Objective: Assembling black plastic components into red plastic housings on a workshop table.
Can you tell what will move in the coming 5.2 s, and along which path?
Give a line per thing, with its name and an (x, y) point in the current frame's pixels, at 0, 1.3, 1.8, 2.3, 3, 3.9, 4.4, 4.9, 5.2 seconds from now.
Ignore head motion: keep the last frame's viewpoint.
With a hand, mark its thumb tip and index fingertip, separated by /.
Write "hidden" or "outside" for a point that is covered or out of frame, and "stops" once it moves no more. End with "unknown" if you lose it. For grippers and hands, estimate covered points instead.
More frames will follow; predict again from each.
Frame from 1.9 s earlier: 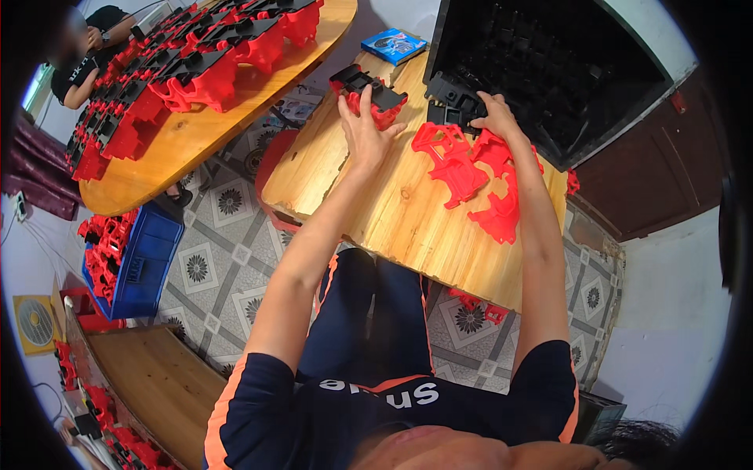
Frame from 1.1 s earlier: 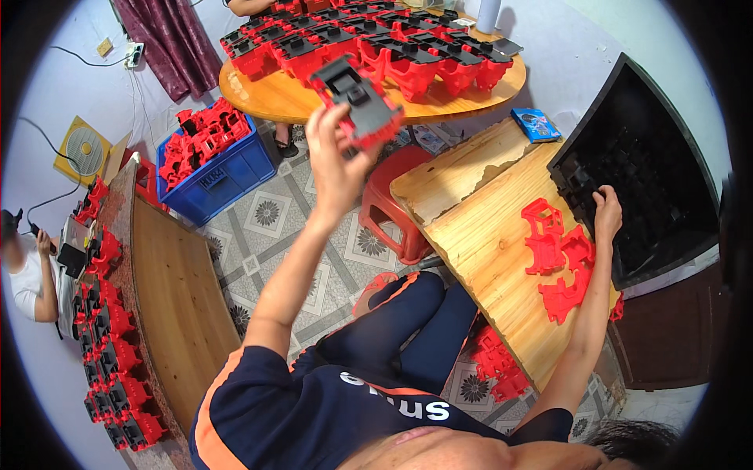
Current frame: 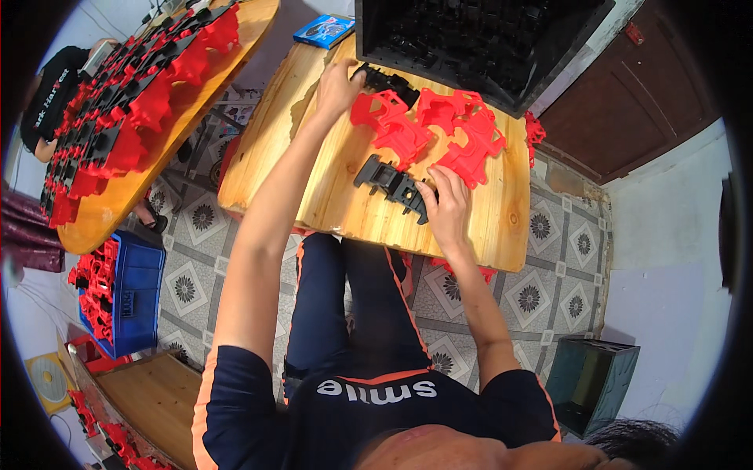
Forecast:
black plastic chassis: (393, 188) (394, 175) (444, 190) (413, 205) (330, 262) (301, 260) (63, 207) stops
red plastic housing: (473, 149) (308, 275) (313, 272) (333, 246) (327, 255) (312, 245) (70, 217) (85, 199) (85, 199)
left hand: (362, 73)/(351, 62) (281, 274)/(273, 246) (284, 269)/(286, 240) (297, 258)/(286, 218) (319, 276)/(285, 217) (324, 297)/(248, 237) (60, 211)/(61, 219) (62, 199)/(62, 192) (74, 213)/(61, 223)
right hand: (423, 181)/(433, 168) (393, 188)/(414, 168) (474, 188)/(471, 172) (435, 214)/(438, 207) (341, 283)/(362, 281) (333, 293)/(335, 235) (351, 278)/(347, 239) (367, 278)/(361, 255) (407, 149)/(423, 125)

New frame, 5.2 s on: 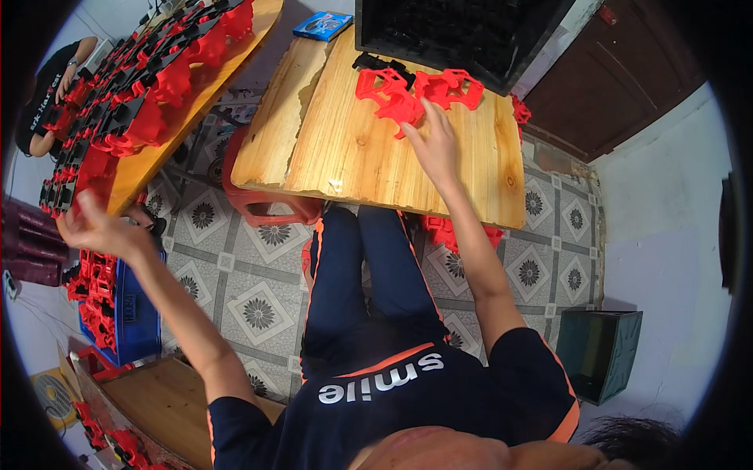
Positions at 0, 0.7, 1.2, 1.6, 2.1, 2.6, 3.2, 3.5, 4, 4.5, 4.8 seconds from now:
red plastic housing: (391, 99) (305, 183) (292, 228) (305, 221) (321, 210) (314, 216) (333, 225) (329, 221) (347, 229) (326, 204) (333, 165)
black plastic chassis: (384, 66) (379, 67) (379, 128) (390, 141) (343, 193) (320, 211) (331, 230) (327, 225) (345, 234) (322, 208) (327, 170)
left hand: (85, 191)/(68, 206) (298, 176)/(307, 167) (246, 227)/(280, 202) (278, 219)/(271, 200) (310, 218)/(277, 195) (306, 224)/(275, 189) (324, 220)/(281, 189) (317, 212)/(286, 185) (325, 210)/(306, 185) (276, 183)/(285, 173) (359, 211)/(269, 161)
right hand: (409, 122)/(421, 101) (392, 76)/(395, 66) (404, 123)/(405, 123) (397, 128)/(390, 120) (368, 212)/(371, 193) (344, 232)/(343, 214) (330, 206)/(341, 172) (348, 255)/(340, 222) (337, 211)/(342, 178) (349, 218)/(341, 187) (360, 191)/(359, 156)

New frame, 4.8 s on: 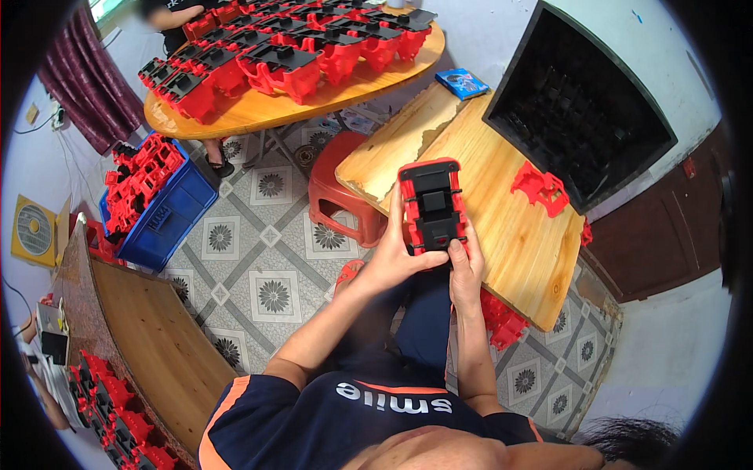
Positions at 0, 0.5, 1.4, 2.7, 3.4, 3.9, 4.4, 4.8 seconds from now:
red plastic housing: (432, 207) (475, 69) hidden hidden hidden hidden hidden hidden
black plastic chassis: (434, 208) (482, 67) hidden hidden hidden hidden hidden hidden
red plastic housing: (540, 189) (540, 189) (540, 189) (446, 208) (435, 226) (431, 228) (431, 243) (444, 245)
black plastic chassis: hidden hidden hidden (522, 217) (467, 226) (460, 227) (443, 247) (452, 254)
left hand: (442, 254)/(392, 175) (416, 239)/(385, 203) (421, 277)/(419, 255) (419, 207)/(438, 207) (458, 282)/(412, 206) (445, 289)/(410, 205) (434, 236)/(413, 208) (449, 214)/(446, 194)
right hand: (452, 238)/(459, 210) (506, 83)/(498, 81) (542, 119)/(551, 127) (529, 214)/(536, 198) (469, 248)/(483, 243) (460, 250)/(475, 246) (465, 238)/(481, 227) (466, 214)/(463, 198)

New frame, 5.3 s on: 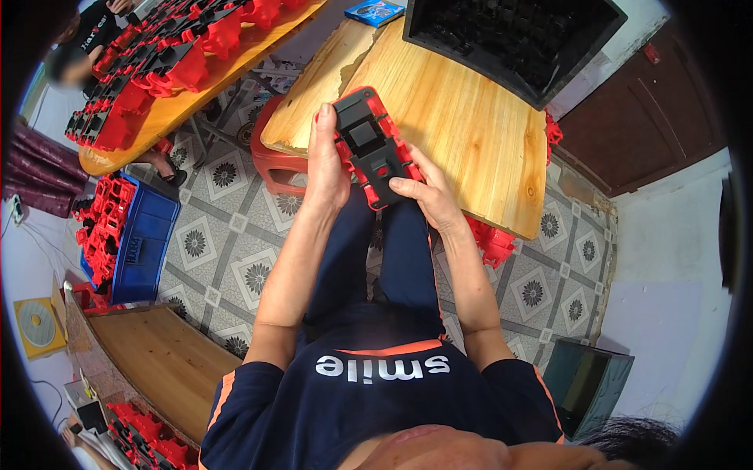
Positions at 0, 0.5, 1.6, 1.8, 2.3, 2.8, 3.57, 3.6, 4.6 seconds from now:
red plastic housing: (372, 149) (348, 140) (83, 411) hidden hidden hidden hidden hidden hidden
black plastic chassis: (369, 147) (341, 145) (75, 422) hidden hidden hidden hidden hidden hidden
stack of red plastic housings: hidden hidden hidden hidden hidden (492, 218) (535, 238) (545, 242) (449, 108)
left hand: (319, 106)/(349, 106) (368, 197)/(304, 130) (73, 425)/(80, 427) (81, 321)/(83, 336) (450, 162)/(444, 134) (435, 167)/(435, 143) (445, 171)/(448, 144) (446, 171)/(449, 144) (419, 110)/(399, 64)
right hand: (392, 179)/(390, 138) (385, 169)/(377, 124) (351, 204)/(344, 192) (382, 233)/(373, 216) (476, 266)/(479, 260) (486, 220)/(516, 207) (517, 262)/(553, 252) (522, 266)/(559, 256) (473, 110)/(470, 101)

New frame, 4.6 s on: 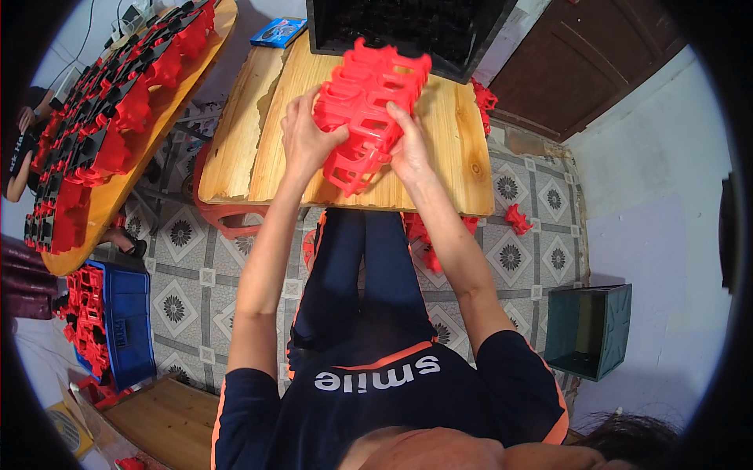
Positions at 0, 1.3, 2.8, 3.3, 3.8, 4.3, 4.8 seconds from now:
stack of red plastic housings: (368, 112) (363, 109) (363, 109) (322, 88) (312, 83) stops
red plastic housing: hidden hidden (388, 200) (277, 137) (329, 185) (325, 200) (334, 206)
black plastic chassis: hidden hidden hidden hidden hidden (412, 77) (411, 130)
left hand: (339, 122)/(308, 82) (254, 77)/(252, 81) (373, 213)/(351, 169) (257, 138)/(248, 129) (298, 176)/(313, 161) (298, 195)/(307, 178) (315, 204)/(316, 186)
right hand: (393, 106)/(390, 97) (484, 43)/(464, 48) (413, 229)/(404, 205) (371, 101)/(399, 84) (362, 37)/(365, 25) (418, 86)/(419, 85) (437, 123)/(435, 110)

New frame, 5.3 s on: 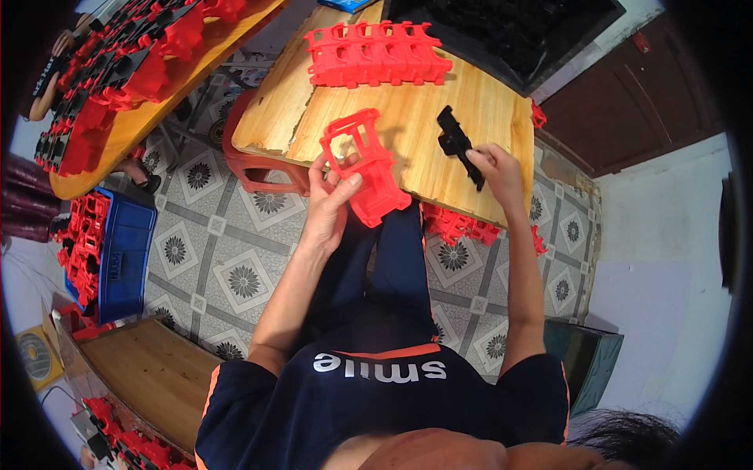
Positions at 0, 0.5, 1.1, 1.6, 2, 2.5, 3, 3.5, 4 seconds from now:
red plastic housing: (365, 168) (370, 173) (382, 183) (379, 193) (375, 184) (393, 202) (351, 179) (296, 170) (248, 167)
black plastic chassis: (460, 147) (400, 167) (392, 184) (381, 197) (377, 186) (394, 207) (354, 183) (307, 171) (245, 171)
left hand: (356, 176)/(331, 149) (385, 195)/(346, 151) (385, 189)/(345, 145) (348, 150)/(356, 136) (341, 144)/(354, 134) (376, 160)/(380, 145) (314, 136)/(328, 132) (319, 203)/(270, 138) (232, 167)/(222, 146)
right hand: (468, 157)/(472, 153) (403, 194)/(424, 189) (418, 169)/(434, 159) (389, 164)/(394, 138) (376, 228)/(383, 201) (425, 156)/(415, 133) (357, 165)/(360, 131) (294, 126)/(300, 104) (277, 197)/(275, 139)

